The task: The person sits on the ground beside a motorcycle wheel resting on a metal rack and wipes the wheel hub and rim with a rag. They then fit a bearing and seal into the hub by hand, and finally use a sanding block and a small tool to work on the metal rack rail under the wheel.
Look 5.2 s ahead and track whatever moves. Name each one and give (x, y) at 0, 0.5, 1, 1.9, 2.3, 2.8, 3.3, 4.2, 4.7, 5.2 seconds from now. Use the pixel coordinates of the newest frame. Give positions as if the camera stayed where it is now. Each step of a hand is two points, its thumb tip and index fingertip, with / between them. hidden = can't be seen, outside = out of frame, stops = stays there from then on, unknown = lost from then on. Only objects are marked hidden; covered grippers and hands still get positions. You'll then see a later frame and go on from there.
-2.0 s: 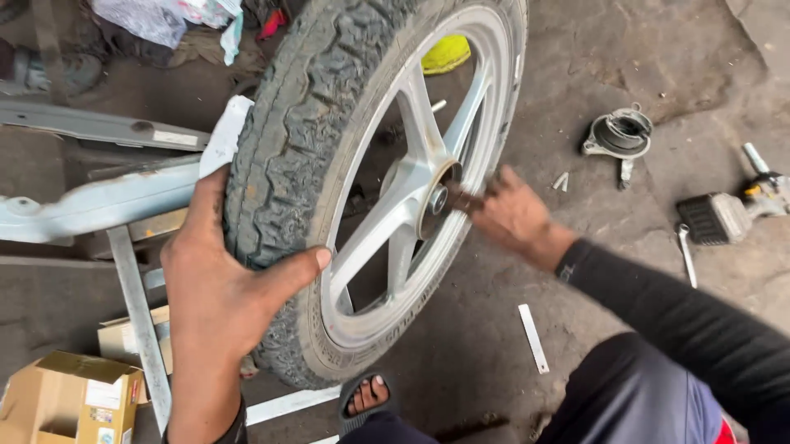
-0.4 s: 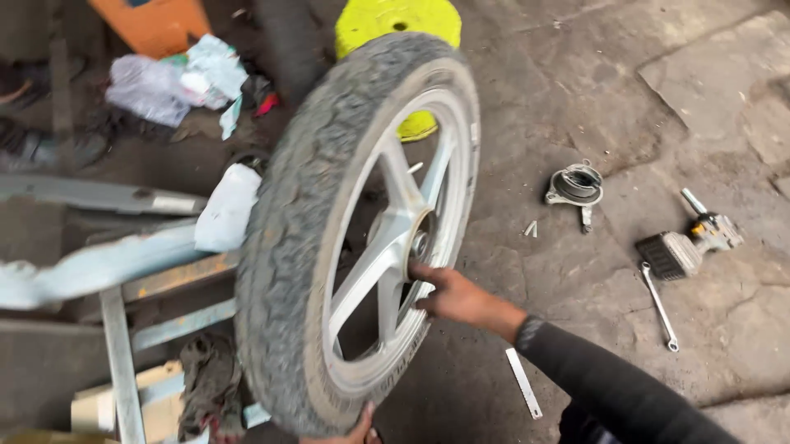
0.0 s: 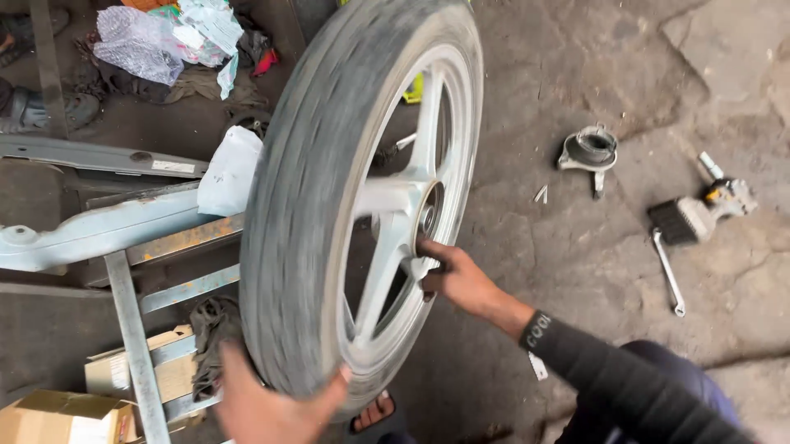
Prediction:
motorcycle wheel with silver rim: (374, 203) (367, 195) (362, 202) (351, 212) (349, 227) (380, 208) (370, 198) (328, 199) (356, 186) (371, 197)
small reddish-brown sandpaper piece: (426, 248) (416, 237) (440, 223) (430, 229) (409, 249) (435, 205) (424, 236) (420, 227) (418, 219) (425, 234)
left hand: (337, 370)/(248, 338) (321, 309)/(240, 251) (317, 321)/(253, 272) (299, 353)/(198, 342) (363, 387)/(310, 370) (341, 295)/(263, 247) (339, 290)/(262, 245) (270, 405)/(232, 393) (354, 347)/(262, 336) (342, 270)/(261, 215)
right hand: (437, 281)/(418, 244) (427, 274)/(409, 233) (460, 249)/(417, 224) (454, 257)/(420, 226) (434, 279)/(409, 246) (466, 242)/(430, 209) (444, 262)/(418, 230) (442, 257)/(403, 225) (447, 246)/(419, 216) (433, 278)/(427, 227)

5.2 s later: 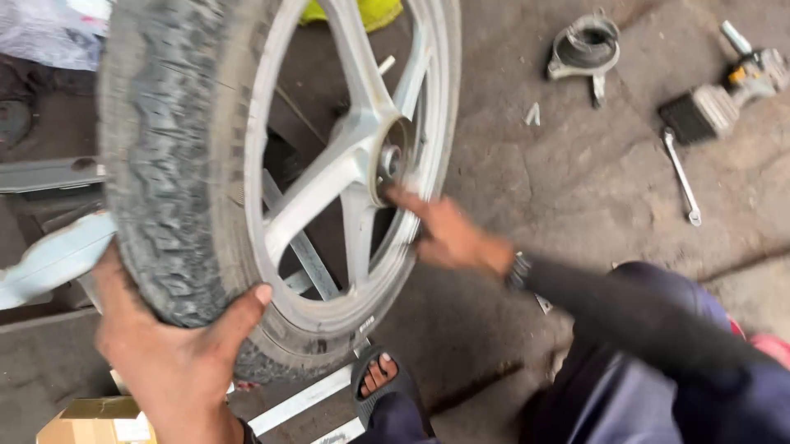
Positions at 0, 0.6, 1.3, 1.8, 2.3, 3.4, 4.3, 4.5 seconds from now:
motorcycle wheel with silver rim: (321, 154) (322, 164) (319, 117) (309, 142) (298, 171) (351, 148) stops
small reddish-brown sandpaper piece: (390, 192) (395, 148) hidden hidden hidden (441, 296) (496, 251) (496, 251)
small steel ruler: (543, 302) (543, 302) (543, 302) (543, 302) (543, 302) (543, 302) (507, 267) (498, 248)
left hand: (257, 282)/(130, 230) (257, 302)/(127, 253) (243, 362)/(165, 301) unknown
right hand: (408, 241)/(390, 184) (452, 189)/(387, 168) (557, 360)/(544, 345) unknown

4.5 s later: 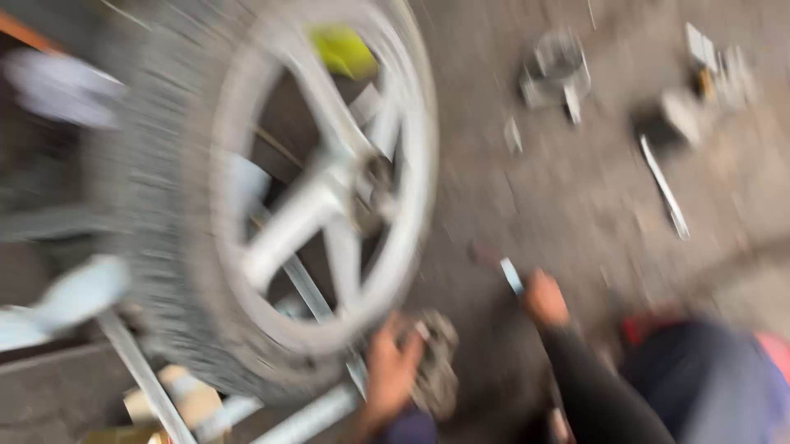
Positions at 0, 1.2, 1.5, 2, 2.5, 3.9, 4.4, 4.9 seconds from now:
dirty grey-brown rag: (432, 360) (231, 416) (244, 327) (334, 338) hidden hidden hidden (194, 337)
small steel ruler: (512, 277) (461, 219) (411, 215) (405, 225) (416, 236) (492, 264) stops
left hand: (424, 333)/(417, 321) (274, 378)/(253, 354) (251, 270)/(213, 267) (342, 306)/(309, 287) (390, 206)/(386, 206) unknown
right hand: (528, 286)/(533, 286) (475, 226)/(474, 208) (417, 220)/(417, 221) (409, 230)/(403, 239) (412, 225)/(408, 239) (715, 318)/(704, 325) (649, 363)/(640, 376) (636, 351)/(630, 351)

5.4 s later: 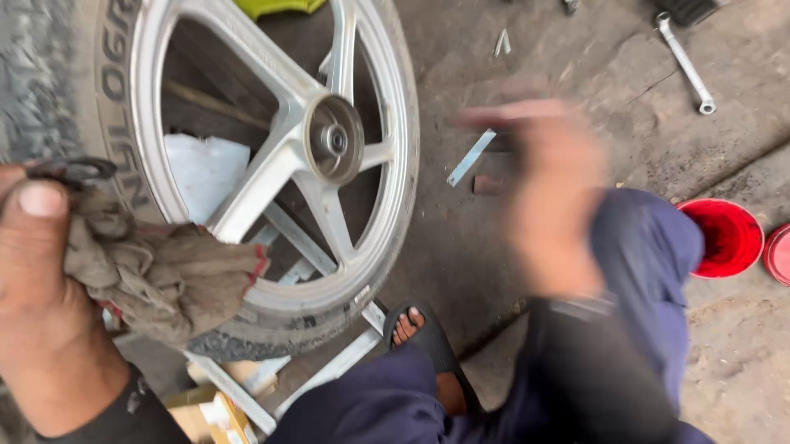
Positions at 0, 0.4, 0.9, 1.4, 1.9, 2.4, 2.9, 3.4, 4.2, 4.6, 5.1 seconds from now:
dirty grey-brown rag: (160, 271) (185, 283) (167, 283) (157, 287) (162, 290) stops
black rubber seal ring: (74, 170) (102, 165) (111, 169) (101, 169) (94, 177) (92, 173) (94, 173) (98, 177) (91, 172) (94, 170) (93, 177)
left hand: (58, 222)/(62, 197) (83, 183)/(64, 179) (87, 181)/(68, 172) (70, 181)/(51, 166) (67, 190)/(48, 175) (65, 187)/(47, 173) (66, 188)/(47, 173) (71, 189)/(54, 178) (65, 185)/(49, 172) (67, 184)/(50, 170) (67, 189)/(45, 175)
right hand: (545, 129)/(508, 127) (378, 187)/(392, 141) (372, 188)/(391, 143) (359, 189)/(385, 142) (367, 187)/(387, 135) (361, 186)/(380, 128) (344, 194)/(373, 139) (356, 192)/(381, 136) (348, 200)/(374, 144) (347, 203)/(373, 143) (371, 195)/(389, 139)

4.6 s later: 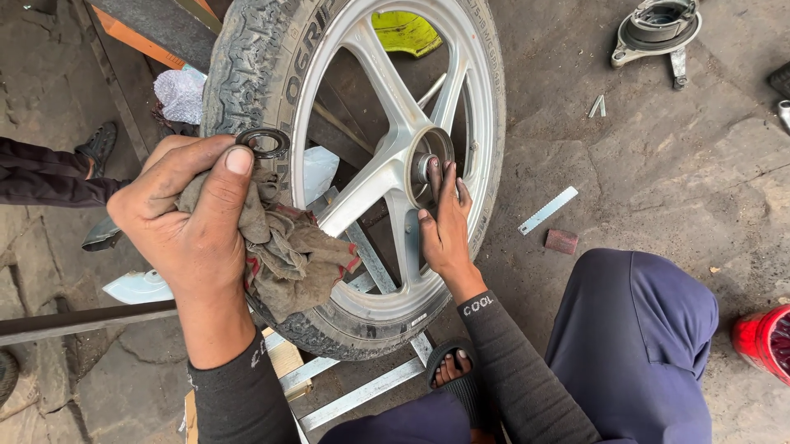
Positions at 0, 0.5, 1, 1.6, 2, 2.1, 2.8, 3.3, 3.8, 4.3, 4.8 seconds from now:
dirty grey-brown rag: (290, 250) (286, 255) (292, 255) (287, 254) (285, 247) (285, 249) (297, 234) (287, 242) (278, 248) (300, 251) (307, 246)
black rubber seal ring: (262, 142) (258, 147) (260, 150) (259, 147) (255, 143) (253, 145) (276, 118) (274, 127) (272, 136) (269, 146) (286, 135)
left hand: (242, 149)/(230, 136) (239, 154)/(225, 139) (243, 157)/(229, 142) (243, 154)/(228, 140) (238, 150)/(225, 136) (236, 151)/(222, 139) (240, 131)/(238, 122) unknown
right hand: (424, 211)/(456, 161) (447, 208)/(470, 160) (439, 202)/(466, 156) (437, 202)/(457, 160) (431, 204)/(458, 163) (433, 204)/(460, 164) (440, 198)/(483, 163) (760, 275)/(749, 287) (738, 278)/(739, 290) outside (502, 169)/(491, 142)

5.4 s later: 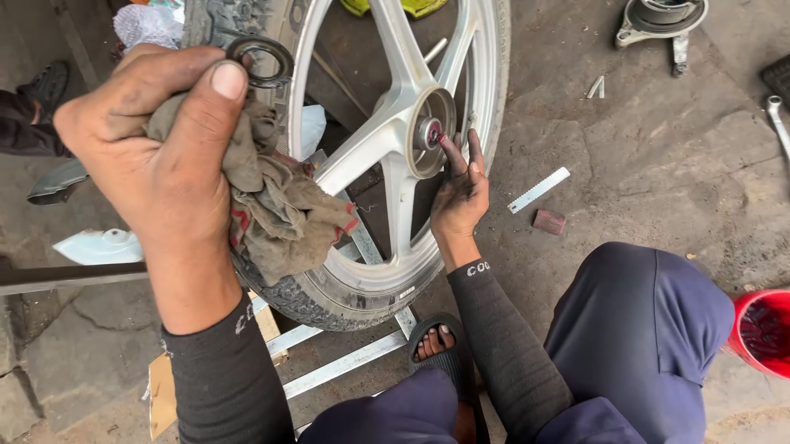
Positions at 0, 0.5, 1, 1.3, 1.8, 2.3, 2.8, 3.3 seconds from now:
dirty grey-brown rag: (281, 203) (275, 203) (278, 201) (274, 207) (268, 214) (274, 212) stops
black rubber seal ring: (259, 62) (259, 56) (273, 54) (264, 60) (261, 67) (264, 68) (260, 69) (253, 65)
left hand: (234, 73)/(229, 68) (225, 78)/(226, 63) (239, 68)/(238, 61) (234, 74)/(230, 65) (228, 78)/(225, 66) (230, 85)/(227, 73) (223, 88)/(222, 72) (220, 86)/(216, 72)
right hand: (476, 167)/(471, 131) (446, 172)/(463, 135) (397, 170)/(441, 135) (412, 160)/(453, 126) (434, 175)/(456, 143) (409, 177)/(450, 143) (422, 171)/(457, 130) (448, 169)/(461, 133)

